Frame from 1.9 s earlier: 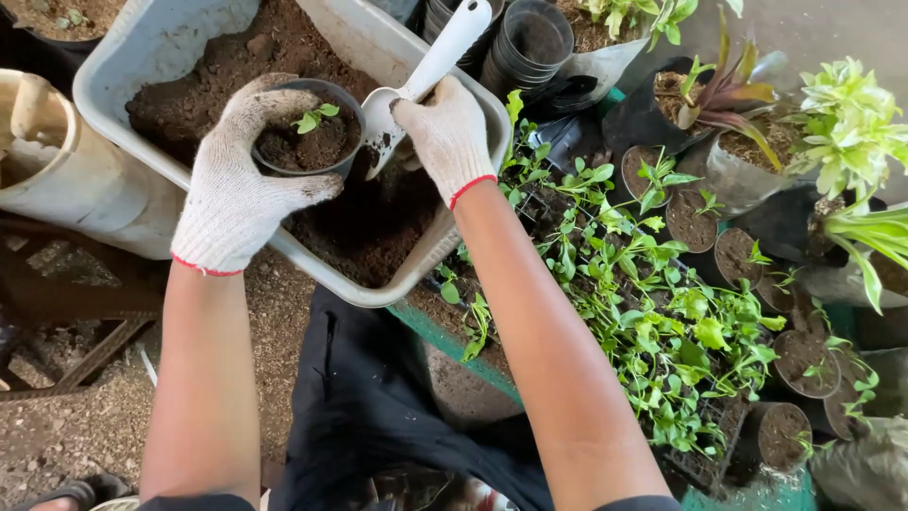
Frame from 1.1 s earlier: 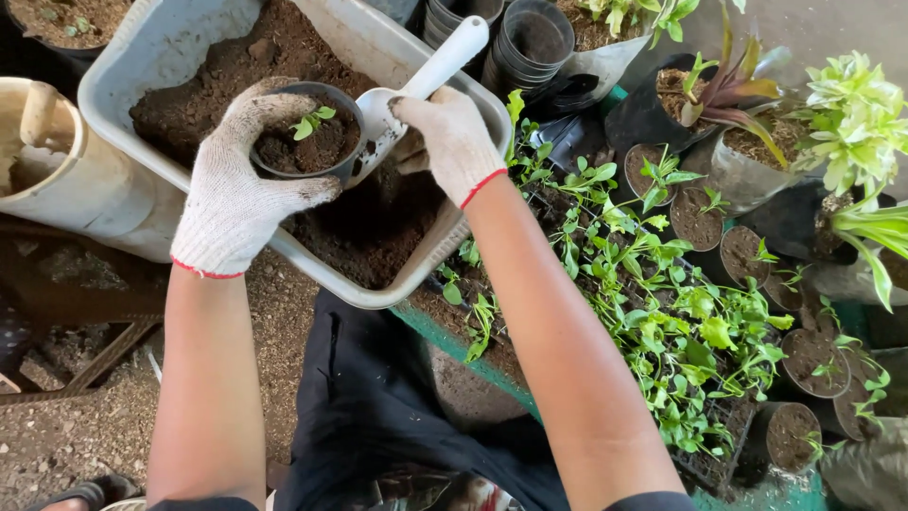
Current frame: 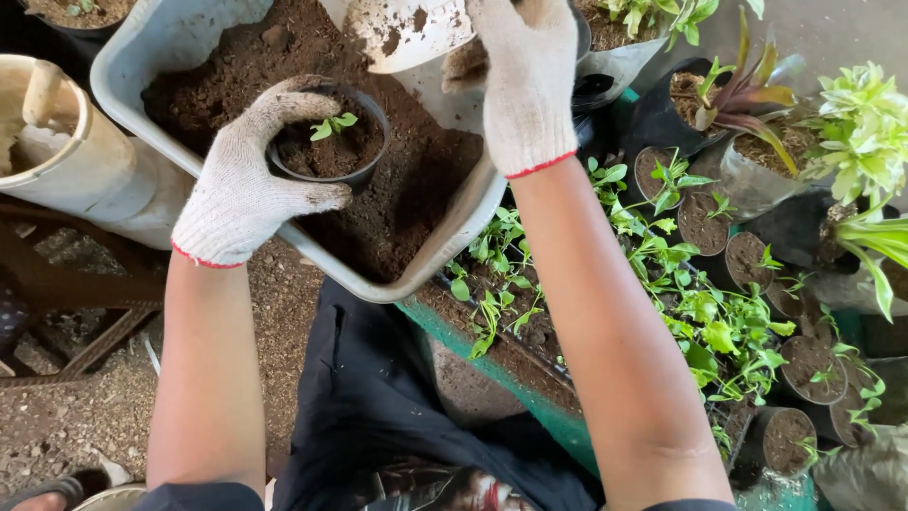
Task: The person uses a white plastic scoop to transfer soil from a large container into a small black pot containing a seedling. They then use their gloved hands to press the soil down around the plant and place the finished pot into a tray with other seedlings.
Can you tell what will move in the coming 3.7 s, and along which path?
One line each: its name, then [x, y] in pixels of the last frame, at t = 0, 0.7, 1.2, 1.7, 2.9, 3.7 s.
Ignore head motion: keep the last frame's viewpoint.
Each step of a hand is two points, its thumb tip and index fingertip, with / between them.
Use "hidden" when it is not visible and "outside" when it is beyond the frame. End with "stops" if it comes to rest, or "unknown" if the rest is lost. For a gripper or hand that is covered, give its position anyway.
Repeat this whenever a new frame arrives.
small black pot with seedling: [328, 138] [329, 134] [332, 145] [331, 150] [315, 120] [327, 131]
white plastic scoop: [426, 21] [416, 92] [446, 18] [392, 30] [421, 100] [375, 31]
left hand: [344, 199]/[333, 112] [341, 198]/[337, 114] [340, 207]/[341, 130] [339, 207]/[337, 123] [339, 175]/[320, 94] [348, 169]/[313, 81]
right hand: outside [404, 107]/[407, 100] outside [431, 5]/outside [406, 108]/[410, 106] outside

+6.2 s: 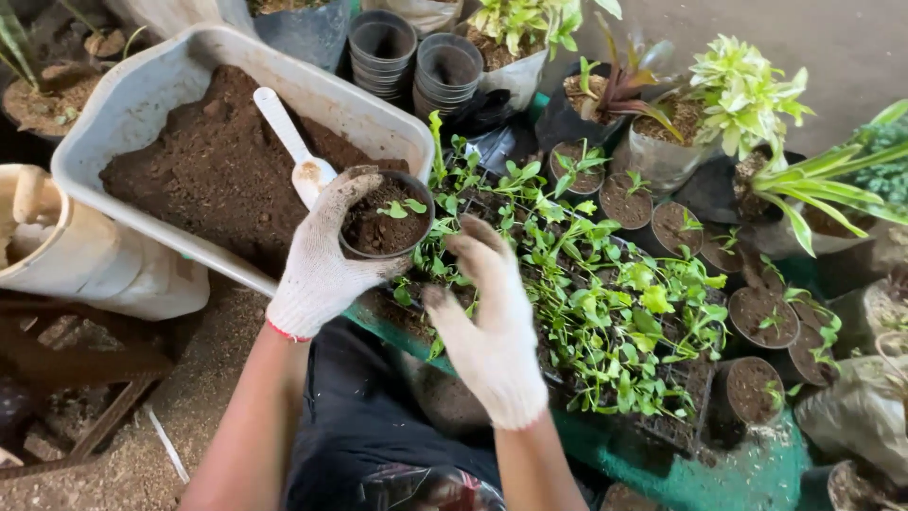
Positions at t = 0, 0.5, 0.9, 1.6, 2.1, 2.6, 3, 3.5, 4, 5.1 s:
small black pot with seedling: [384, 217] [565, 267] [556, 297] [544, 293] [559, 292] [559, 275] [557, 286] [559, 273] [557, 274] [594, 235]
left hand: [405, 260]/[381, 180] [541, 256]/[552, 200] [569, 271]/[566, 265] [562, 275]/[552, 269] [580, 256]/[569, 262] [559, 258]/[549, 250] [572, 272]/[553, 274] [567, 263]/[546, 267] [568, 261]/[547, 258] [576, 297]/[584, 176]
right hand: [455, 293]/[458, 233] [589, 265]/[595, 236] [586, 285]/[583, 262] [559, 275]/[563, 256] [589, 307]/[572, 288] [597, 276]/[586, 254] [571, 245]/[564, 241] [565, 257]/[580, 238] [558, 256]/[579, 240] [682, 245]/[645, 213]

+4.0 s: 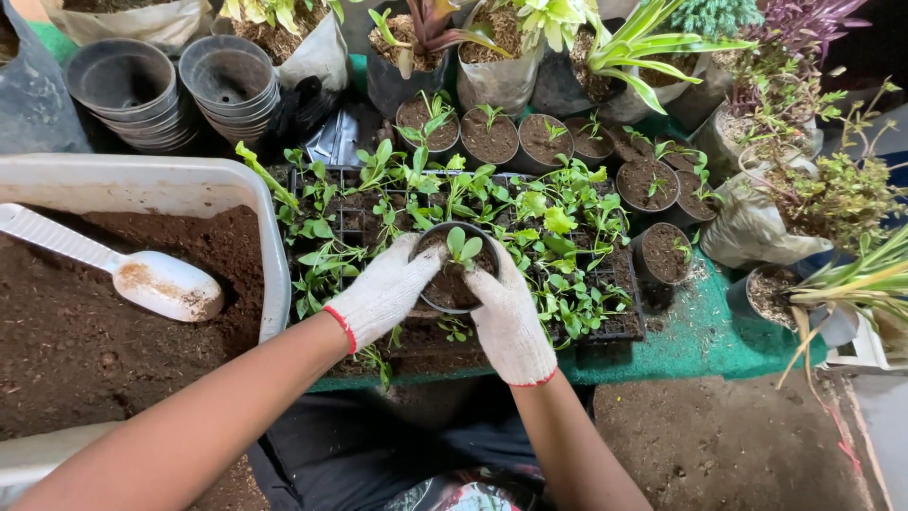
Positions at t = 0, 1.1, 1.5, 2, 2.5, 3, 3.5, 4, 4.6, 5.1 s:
small black pot with seedling: [454, 268] [466, 223] [263, 254] outside outside outside outside outside [40, 349] [52, 337]
white plastic scoop: [119, 265] [119, 265] [119, 265] [131, 274] [118, 259] [75, 219] [84, 226] [84, 232] [99, 69] [42, 90]
left hand: [458, 252]/[439, 247] [478, 301]/[427, 166] [320, 330]/[205, 199] [74, 334]/outside [65, 323]/outside [44, 322]/outside [43, 318]/outside [41, 328]/outside [118, 385]/outside [129, 372]/outside
right hand: [442, 264]/[458, 223] [552, 195]/[506, 171] [345, 161]/[282, 169] [109, 291]/[153, 250] [131, 263]/[126, 249] [30, 240]/[57, 225] [35, 258]/[92, 252] [59, 259]/[105, 266] [88, 124]/[118, 99] [56, 154]/[55, 150]

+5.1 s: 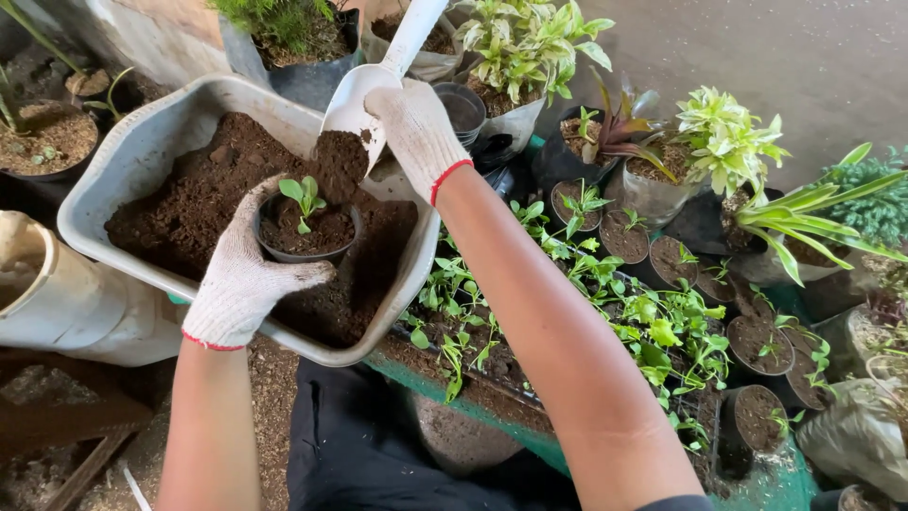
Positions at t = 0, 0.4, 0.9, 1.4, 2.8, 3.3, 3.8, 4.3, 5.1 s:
small black pot with seedling: [306, 221] [301, 215] [290, 207] [263, 196] [325, 218] [318, 211] [317, 207] [317, 217] [283, 205]
white plastic scoop: [382, 78] [382, 80] [363, 76] [342, 161] [286, 165] [286, 165] [286, 165] [286, 165] [320, 158]
left hand: [333, 268]/[289, 176] [327, 262]/[280, 172] [320, 251]/[257, 171] [308, 228]/[225, 158] [357, 258]/[299, 172] [357, 248]/[295, 171] [350, 251]/[285, 179] [345, 254]/[286, 174] [328, 237]/[247, 167]
right hand: [376, 115]/[375, 113] [378, 118]/[389, 112] [363, 111]/[365, 110] [342, 171]/[349, 180] [322, 167]/[320, 176] [309, 180]/[311, 172] [324, 170]/[333, 172] [329, 148]/[332, 159] [337, 173]/[345, 173]

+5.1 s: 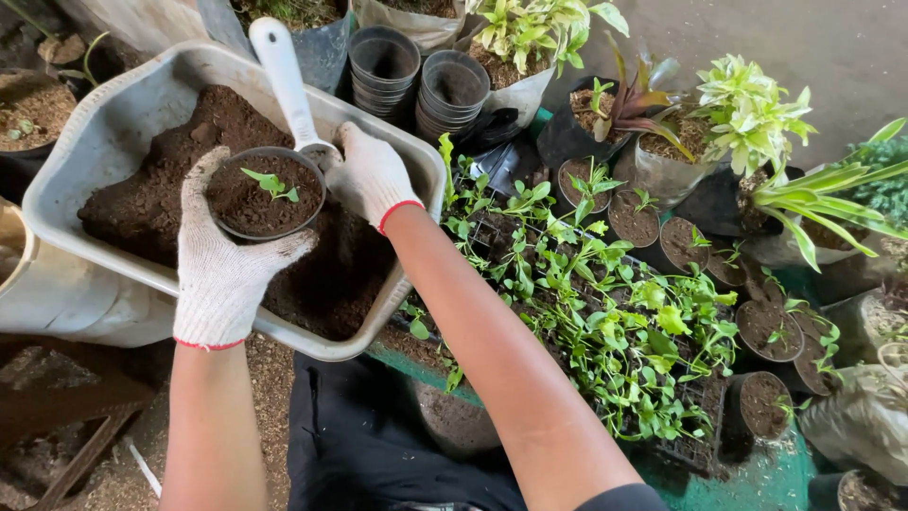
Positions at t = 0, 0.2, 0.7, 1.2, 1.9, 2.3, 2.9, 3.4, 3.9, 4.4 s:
small black pot with seedling: [265, 194] [264, 193] [262, 194] [261, 198] [276, 199] [258, 192] [244, 186] [235, 187] [282, 179] [297, 202]
white plastic scoop: [306, 138] [329, 130] [315, 157] [351, 117] [330, 68] [314, 71] [316, 170] [304, 214] stops
left hand: [316, 228]/[223, 152] [314, 222]/[222, 149] [310, 229]/[218, 150] [308, 246]/[223, 153] [313, 243]/[238, 152] [306, 225]/[217, 153] [296, 217]/[186, 152] [293, 214]/[181, 154] [306, 223]/[233, 146] [327, 248]/[262, 159]
right hand: [326, 153]/[336, 153] [338, 150]/[335, 146] [339, 216]/[355, 206] [344, 159]/[345, 155] [350, 84]/[373, 85] [349, 73]/[366, 86] [336, 181]/[338, 185] [307, 165]/[322, 166] [309, 149]/[290, 152] [333, 123]/[306, 157]

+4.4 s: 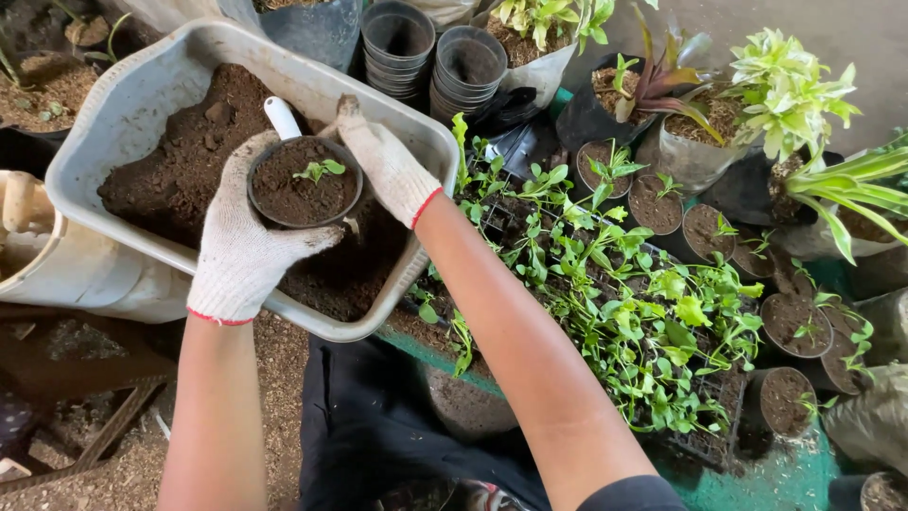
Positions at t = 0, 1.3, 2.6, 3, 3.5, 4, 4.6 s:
small black pot with seedling: [305, 183] [260, 161] [271, 172] [273, 173] [271, 172] [264, 181] [315, 207]
white plastic scoop: [289, 131] [289, 131] [289, 131] [328, 218] [328, 216] [324, 127] [395, 52]
left hand: [335, 230]/[270, 139] [310, 199]/[222, 120] [318, 208]/[232, 127] [315, 214]/[233, 128] [319, 210]/[232, 126] [297, 237]/[235, 131] [336, 258]/[302, 156]
right hand: [343, 102]/[317, 138] [320, 138]/[297, 124] [369, 180]/[331, 181] [356, 211]/[312, 189] [348, 200]/[340, 198] [348, 151]/[344, 155] [402, 87]/[398, 71]

